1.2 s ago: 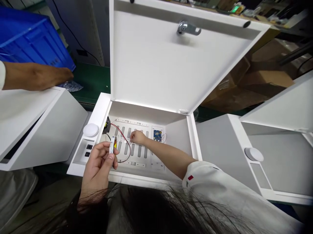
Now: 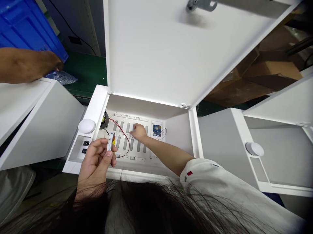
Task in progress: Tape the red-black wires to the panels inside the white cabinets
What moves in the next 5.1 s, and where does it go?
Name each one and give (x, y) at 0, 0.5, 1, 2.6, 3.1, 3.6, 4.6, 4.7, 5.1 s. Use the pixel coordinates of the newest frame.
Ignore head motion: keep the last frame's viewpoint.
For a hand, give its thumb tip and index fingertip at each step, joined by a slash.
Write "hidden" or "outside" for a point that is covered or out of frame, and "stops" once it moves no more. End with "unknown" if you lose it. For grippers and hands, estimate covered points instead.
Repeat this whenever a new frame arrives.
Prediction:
white and yellow sticker roll: (112, 141) (117, 145) (143, 147) (114, 138) (116, 138) stops
left hand: (112, 150)/(108, 142) (120, 151)/(116, 136) (145, 155)/(147, 139) (115, 140)/(112, 138) stops
right hand: (131, 132)/(134, 129) (134, 134)/(135, 125) (148, 152)/(146, 151) (144, 124)/(144, 121) (145, 138)/(145, 136) stops

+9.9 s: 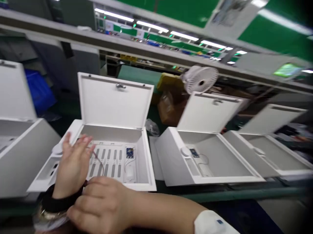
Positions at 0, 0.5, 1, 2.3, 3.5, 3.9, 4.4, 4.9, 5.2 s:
small black tape strip: hidden hidden hidden hidden (87, 143) (97, 150) (104, 160) stops
left hand: (84, 139)/(80, 130) (66, 162)/(66, 156) (71, 166)/(72, 159) (72, 166)/(72, 158) (72, 161)/(71, 151) (68, 160)/(71, 153) (70, 161)/(73, 153) stops
right hand: (73, 218)/(76, 206) (109, 149)/(108, 150) (93, 159)/(93, 158) (93, 159)/(92, 159) (88, 144)/(89, 144) (98, 151)/(98, 151) (105, 161)/(105, 161) stops

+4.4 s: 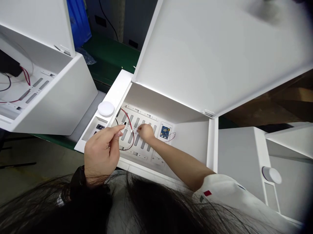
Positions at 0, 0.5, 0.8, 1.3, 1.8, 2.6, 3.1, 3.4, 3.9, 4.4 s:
bunch of white tape backing pieces: hidden hidden hidden hidden hidden hidden (118, 129) (123, 133) (131, 130) (122, 132)
small black tape strip: hidden hidden hidden hidden hidden hidden hidden hidden (135, 125) (151, 134)
left hand: (120, 134)/(125, 125) (119, 134)/(126, 126) (119, 134)/(126, 127) (119, 135)/(126, 126) (119, 135)/(125, 126) (119, 135)/(125, 127) (117, 134)/(121, 121) (125, 130)/(129, 130) (131, 130)/(132, 131) (122, 131)/(127, 128)
right hand: (139, 130)/(138, 130) (139, 130)/(138, 130) (139, 130)/(137, 129) (141, 129)/(139, 130) (139, 128)/(139, 129) (138, 128)/(137, 130) (142, 135)/(140, 136) (141, 134)/(138, 134) (138, 122)/(138, 121) (153, 135)/(151, 135)

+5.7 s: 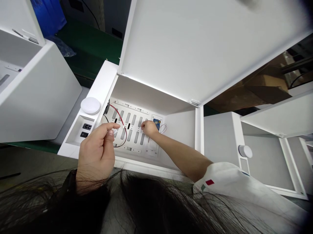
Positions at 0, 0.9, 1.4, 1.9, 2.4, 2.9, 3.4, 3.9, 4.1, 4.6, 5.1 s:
left hand: (113, 132)/(119, 126) (111, 132)/(118, 127) (112, 132)/(119, 126) (112, 132)/(119, 126) (112, 131)/(119, 127) (112, 132)/(118, 126) (112, 132)/(119, 126) (112, 131)/(118, 126) (112, 132)/(118, 127) (112, 131)/(119, 126) (124, 131)/(123, 127)

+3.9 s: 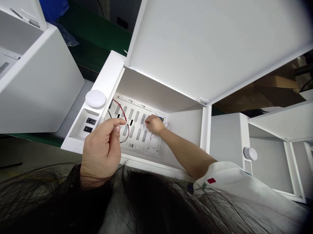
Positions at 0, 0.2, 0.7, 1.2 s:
left hand: (118, 127)/(125, 122) (118, 128)/(125, 123) (119, 127)/(125, 122) (131, 128)/(129, 123)

